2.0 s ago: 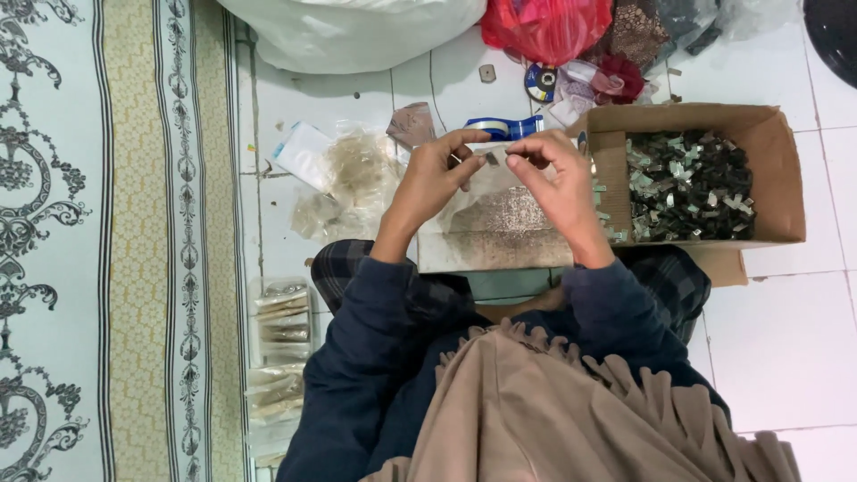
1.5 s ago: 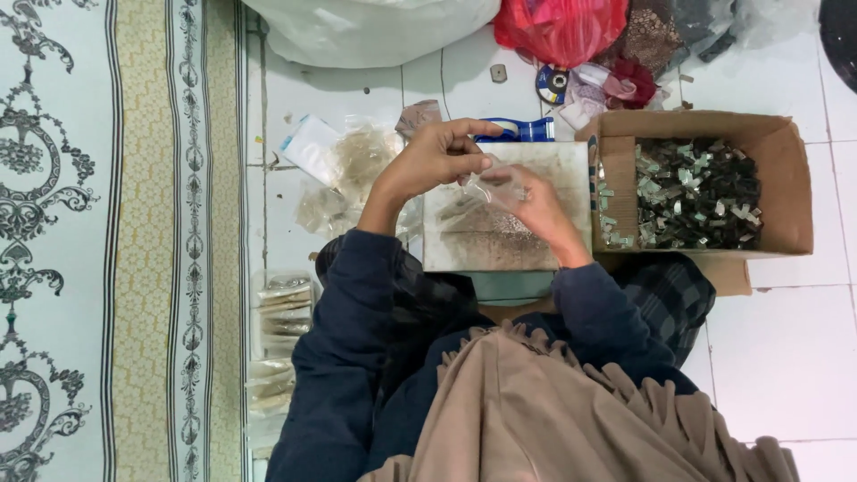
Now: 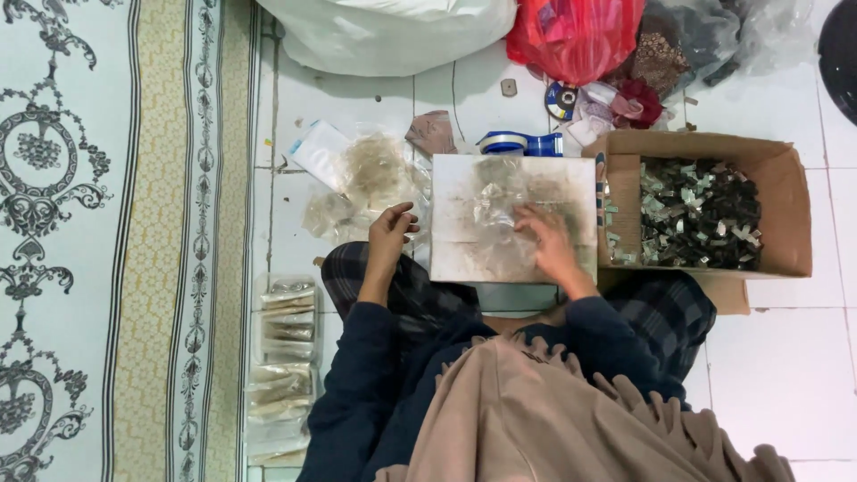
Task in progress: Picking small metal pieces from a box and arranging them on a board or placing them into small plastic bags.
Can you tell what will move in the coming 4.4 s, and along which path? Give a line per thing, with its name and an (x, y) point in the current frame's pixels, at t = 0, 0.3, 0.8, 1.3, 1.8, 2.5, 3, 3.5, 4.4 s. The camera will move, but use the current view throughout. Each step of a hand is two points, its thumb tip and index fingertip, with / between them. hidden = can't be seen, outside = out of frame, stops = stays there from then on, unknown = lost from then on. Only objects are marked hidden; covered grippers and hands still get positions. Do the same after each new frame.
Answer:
small clear plastic bag of metal pieces: (497, 214) (511, 230) (508, 237) (501, 242) (499, 240) (500, 241) (499, 233) (497, 226) (494, 219)
left hand: (407, 217)/(409, 206) (502, 230)/(508, 221) (501, 232)/(509, 211) (512, 232)/(518, 199) (508, 240)/(518, 210) (512, 249)/(516, 214) (501, 231)/(506, 211) (489, 254)/(480, 230) (504, 266)/(495, 230)
right hand: (521, 242)/(517, 229) (520, 260)/(520, 253) (521, 262)/(520, 262) (511, 277)/(497, 260) (512, 284)/(497, 264) (519, 288)/(504, 267) (516, 277)/(503, 260) (506, 244)/(509, 239) (501, 231)/(507, 225)

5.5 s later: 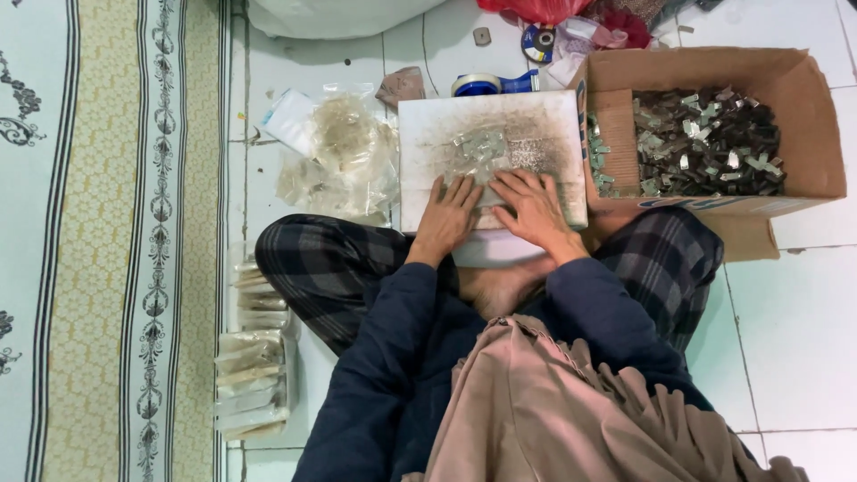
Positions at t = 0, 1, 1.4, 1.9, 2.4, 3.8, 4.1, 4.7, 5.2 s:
small clear plastic bag of metal pieces: (481, 161) (480, 170) (484, 172) (490, 174) (486, 181) (484, 189) (484, 190) (483, 188) (478, 186)
left hand: (474, 216)/(481, 186) (469, 181)/(461, 185) (466, 186)/(465, 174) (486, 207)/(482, 188) (480, 199)/(476, 195) (471, 193)/(471, 187) (461, 198)/(473, 193) (471, 192)/(469, 189) (467, 192)/(476, 188)
right hand: (493, 210)/(490, 183) (500, 186)/(504, 180) (500, 184)/(505, 178) (503, 199)/(507, 183) (504, 201)/(505, 200) (502, 207)/(507, 207) (505, 205)/(504, 202) (504, 201)/(506, 202) (500, 192)/(511, 199)

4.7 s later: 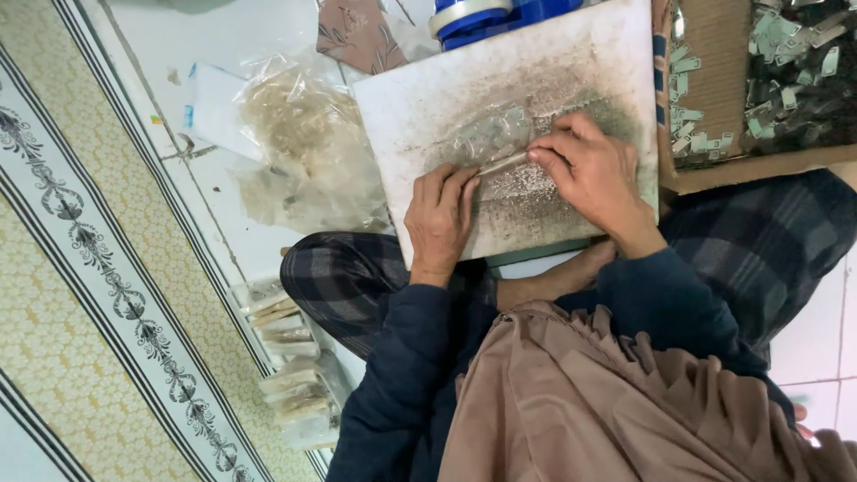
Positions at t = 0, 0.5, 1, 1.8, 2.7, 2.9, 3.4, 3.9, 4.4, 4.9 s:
small clear plastic bag of metal pieces: (495, 147) (485, 149) (481, 154) (478, 163) (482, 154) (484, 150) (487, 147) (479, 150) (458, 163) (447, 161)
strip of clear tape: hidden hidden hidden hidden outside outside outside outside (488, 128) (489, 113)
left hand: (476, 176)/(473, 167) (471, 181)/(484, 166) (469, 183)/(498, 155) (475, 190)/(494, 150) (475, 185)/(493, 148) (474, 182)/(494, 145) (478, 180)/(495, 143) (473, 180)/(491, 142) (468, 176)/(480, 154) (465, 174)/(473, 151)
right hand: (532, 156)/(535, 149) (524, 143)/(543, 144) (519, 141)/(542, 139) outside outside outside outside outside (497, 156)/(488, 106) (496, 141)/(480, 83)

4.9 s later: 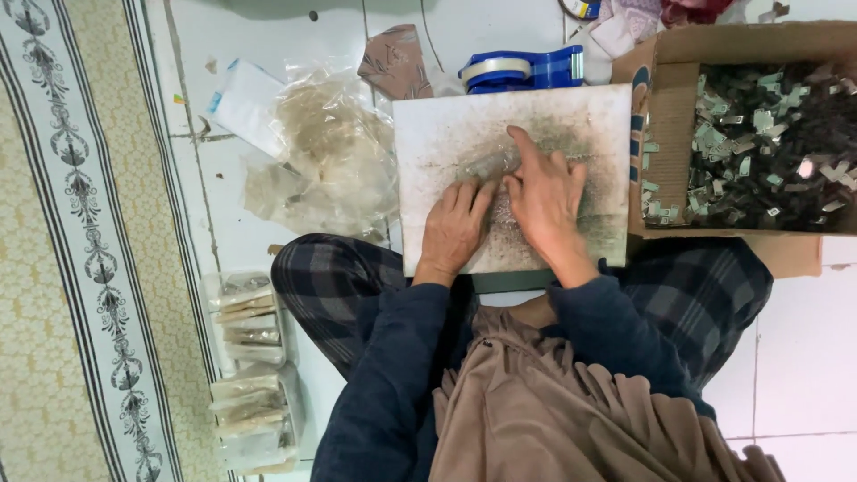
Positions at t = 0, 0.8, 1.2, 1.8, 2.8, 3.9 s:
small clear plastic bag of metal pieces: (493, 171) (473, 190) (270, 313) (199, 316) (212, 348) (212, 348)
pinkish-brown patterned cloth: (395, 62) (395, 62) (395, 62) (395, 62) (391, 68) (434, 271)
left hand: (487, 196)/(496, 180) (478, 172)/(477, 165) (304, 250)/(309, 248) (220, 279)/(229, 278) (434, 223)/(443, 199) (407, 216)/(436, 174)
right hand: (509, 180)/(510, 130) (498, 189)/(509, 147) (336, 258)/(332, 251) (249, 285)/(239, 282) (380, 84)/(414, 77) (417, 279)/(414, 235)

